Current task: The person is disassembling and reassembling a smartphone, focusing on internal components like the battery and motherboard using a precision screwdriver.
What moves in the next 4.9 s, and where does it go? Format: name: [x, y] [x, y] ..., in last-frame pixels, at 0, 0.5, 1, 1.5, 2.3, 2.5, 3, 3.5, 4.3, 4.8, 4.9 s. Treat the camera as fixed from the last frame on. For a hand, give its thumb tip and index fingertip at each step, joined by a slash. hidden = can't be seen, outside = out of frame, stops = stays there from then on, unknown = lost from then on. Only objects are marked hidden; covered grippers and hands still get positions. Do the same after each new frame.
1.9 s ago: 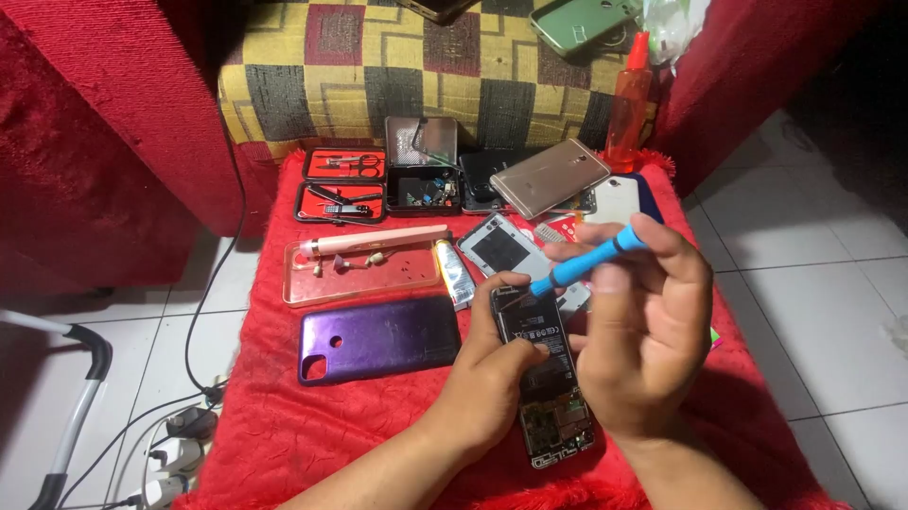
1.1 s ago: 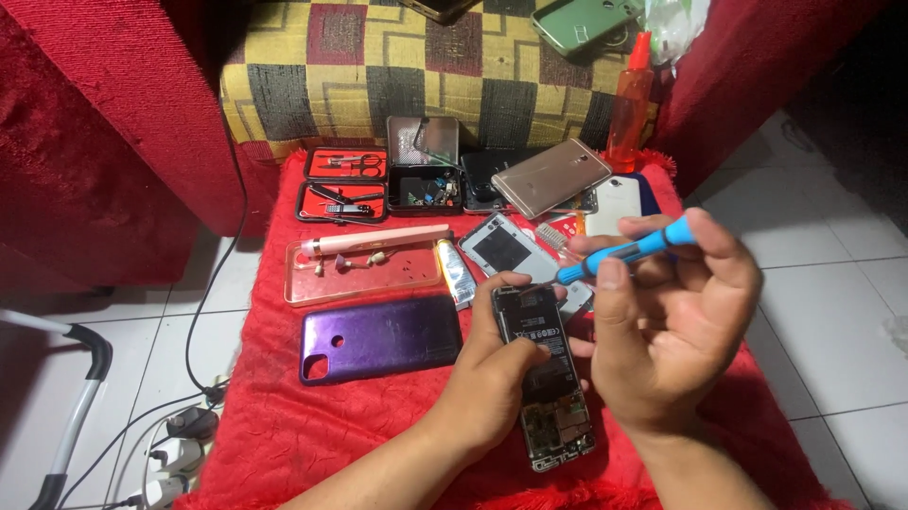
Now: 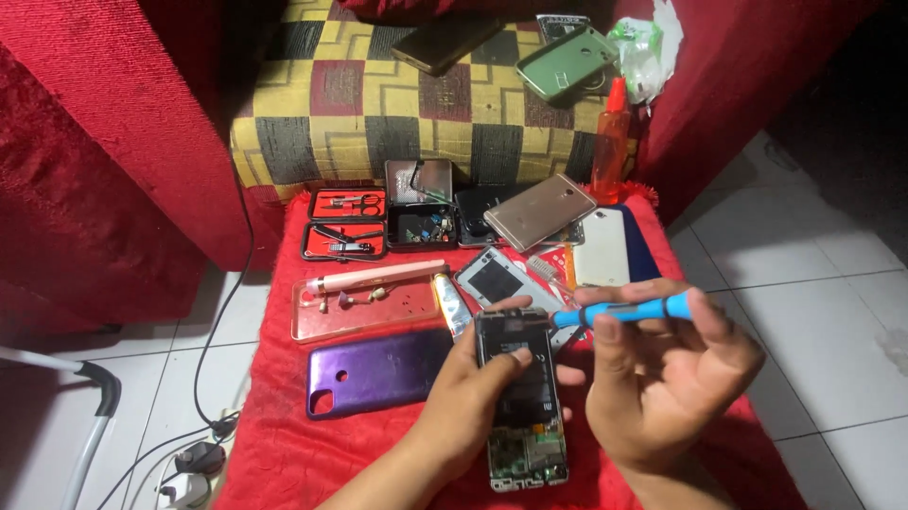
blue precision screwdriver: [617, 313] [597, 315] [587, 322] [543, 325] [537, 308] [539, 308] [548, 301] [547, 305] [562, 295] [562, 299] [557, 304]
left hand: [520, 357]/[525, 298] [528, 367]/[533, 306] [523, 363]/[531, 306] [519, 361]/[526, 307] [512, 355]/[503, 295] [516, 359]/[503, 299] stops
right hand: [600, 328]/[691, 306] [582, 331]/[661, 314] [573, 340]/[642, 307] [533, 334]/[581, 316] [537, 319]/[567, 286] [536, 320]/[574, 292] [565, 319]/[589, 277] [564, 322]/[582, 280] [574, 315]/[602, 269] [573, 317]/[605, 272] [551, 315]/[602, 282]

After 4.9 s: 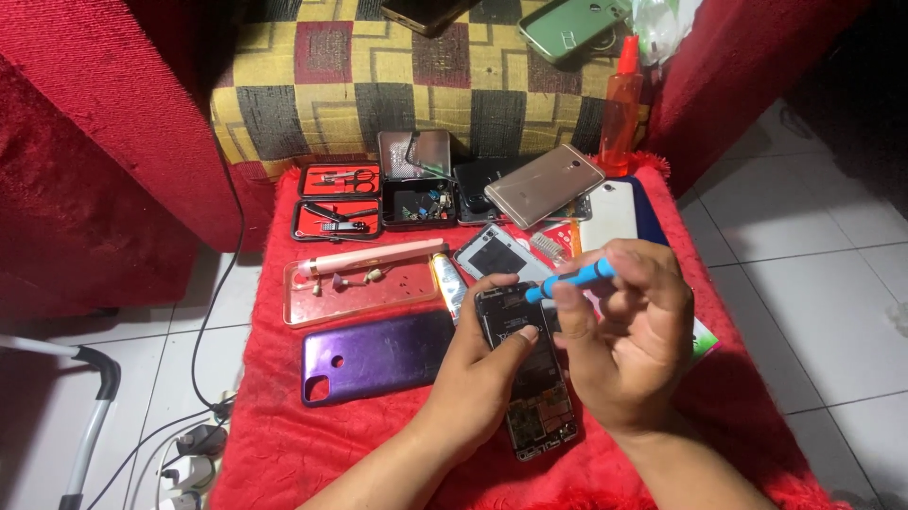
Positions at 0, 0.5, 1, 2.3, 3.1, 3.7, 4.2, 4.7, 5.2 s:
opened smartphone with exposed battery: [526, 368] [528, 368] [531, 368] [529, 368] [529, 369] [530, 372] [531, 376] [453, 326] [494, 353]
blue precision screwdriver: [566, 282] [572, 272] [584, 275] [579, 278] [592, 271] [530, 273] [533, 259] [581, 269] [680, 232]
left hand: [525, 339]/[513, 277] [528, 340]/[516, 277] [528, 339]/[517, 277] [529, 338]/[519, 277] [529, 339]/[518, 276] [537, 357]/[519, 283] [541, 359]/[529, 289] [430, 259]/[436, 238] [495, 308]/[494, 255]
right hand: [559, 293]/[617, 258] [570, 299]/[616, 244] [566, 300]/[635, 249] [559, 302]/[629, 259] [571, 293]/[647, 251] [529, 312]/[521, 297] [536, 302]/[540, 295] [576, 305]/[571, 300] [654, 247]/[701, 187]

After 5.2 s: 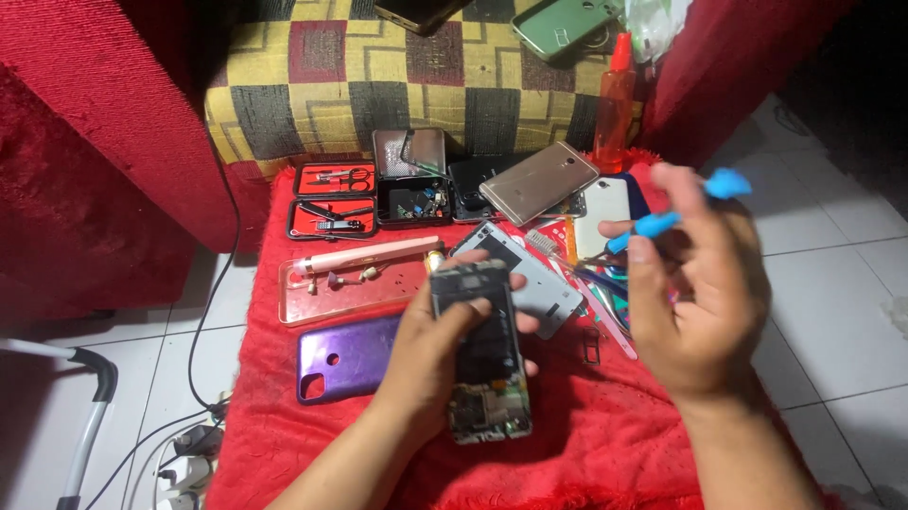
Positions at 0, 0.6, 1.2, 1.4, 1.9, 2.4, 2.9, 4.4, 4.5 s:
opened smartphone with exposed battery: [481, 350] [523, 389] [513, 390] [515, 383] [516, 381] [516, 379] [507, 363] stops
blue precision screwdriver: [660, 224] [627, 292] [631, 316] [607, 291] [603, 287] [590, 283] [522, 293] [555, 257] [549, 271]
left hand: [480, 305]/[480, 252] [523, 349]/[547, 295] [508, 339]/[537, 283] [510, 329]/[530, 279] [511, 329]/[529, 279] [513, 327]/[527, 281] [500, 318]/[500, 278] stops
right hand: [635, 240]/[678, 178] [595, 304]/[709, 282] [595, 326]/[718, 317] [578, 314]/[681, 274] [576, 309]/[674, 262] [570, 311]/[649, 254] [519, 311]/[555, 287] [570, 270]/[600, 230] [559, 278]/[590, 245]

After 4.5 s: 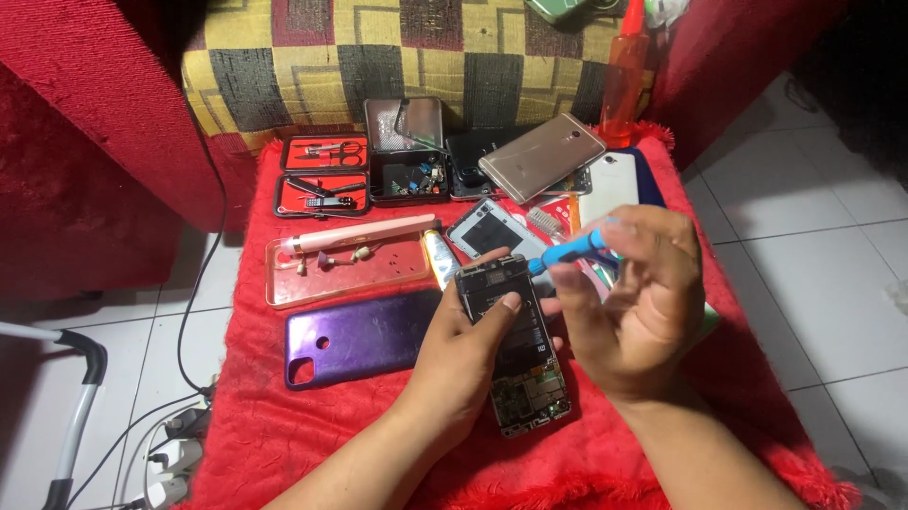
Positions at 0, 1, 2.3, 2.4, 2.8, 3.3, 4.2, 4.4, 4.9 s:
blue precision screwdriver: [566, 251] [576, 239] [579, 235] [575, 247] [581, 237] [597, 230] [514, 239] [550, 216] [610, 189]
left hand: [512, 301]/[506, 252] [515, 300]/[509, 250] [516, 300]/[509, 250] [516, 301]/[509, 251] [514, 301]/[508, 251] [513, 299]/[504, 250] [505, 328]/[506, 249] [501, 324]/[501, 245] [495, 295]/[493, 248]
right hand: [576, 259]/[616, 222] [592, 255]/[625, 212] [573, 263]/[630, 208] [570, 262]/[629, 214] [587, 258]/[635, 200] [579, 253]/[652, 208] [524, 280]/[529, 273] [548, 252]/[554, 241] [601, 235]/[586, 194]

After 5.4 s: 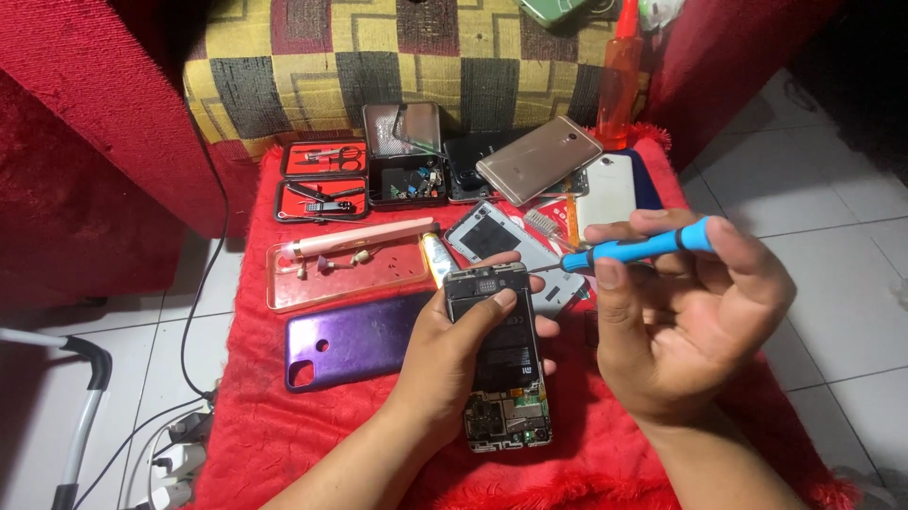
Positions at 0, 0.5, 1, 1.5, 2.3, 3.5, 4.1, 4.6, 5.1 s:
blue precision screwdriver: [627, 251] [615, 255] [552, 261] [546, 259] [566, 252] [584, 236] [580, 236] [610, 223] [533, 241]
right hand: [606, 271]/[717, 232] [591, 272]/[684, 233] [538, 276]/[582, 253] [548, 267]/[583, 242] [576, 264]/[616, 240] [617, 252]/[640, 203] [590, 247]/[636, 209] [600, 239]/[664, 212] [527, 280]/[526, 267]

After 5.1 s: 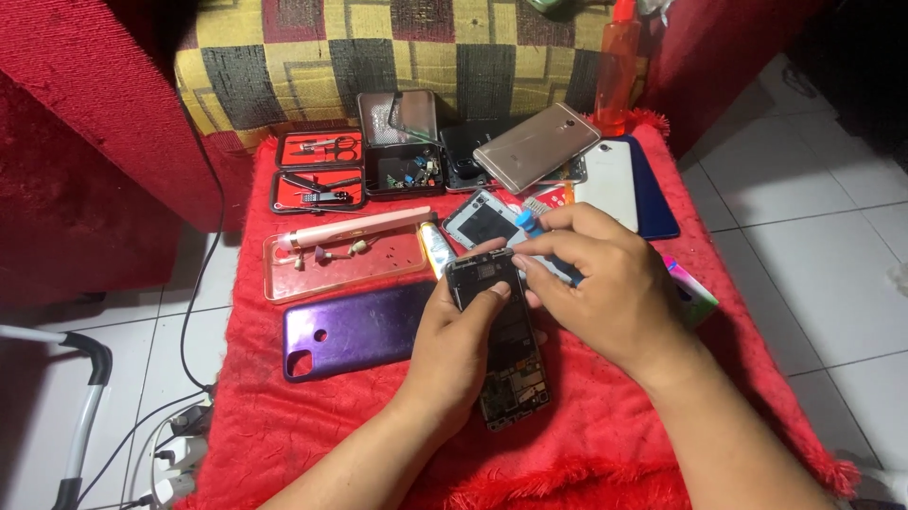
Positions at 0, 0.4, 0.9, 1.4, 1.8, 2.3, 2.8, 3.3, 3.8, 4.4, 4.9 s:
opened smartphone with exposed battery: [497, 339] [502, 338] [500, 339] [502, 339] [502, 342] [500, 342] [497, 339] [388, 278] [378, 270] [380, 271] [496, 336]
blue precision screwdriver: [531, 225] [527, 216] [534, 210] [525, 217] [517, 220] [519, 218] [558, 207] [562, 232] [515, 272] [566, 220] [656, 213]
left hand: [498, 294]/[500, 244] [502, 302]/[502, 245] [498, 303]/[504, 246] [501, 305]/[507, 244] [501, 304]/[511, 249] [499, 306]/[513, 251] [489, 299]/[499, 246] [352, 231]/[393, 208] [343, 208]/[365, 208] [336, 220]/[376, 197] [492, 296]/[490, 228]
right hand: [525, 266]/[523, 252] [525, 267]/[532, 252] [537, 259]/[537, 245] [532, 265]/[535, 250] [529, 274]/[539, 259] [533, 273]/[542, 259] [568, 253]/[558, 238] [589, 266]/[558, 267] [519, 310]/[521, 306] [558, 269]/[555, 252] [629, 236]/[771, 174]

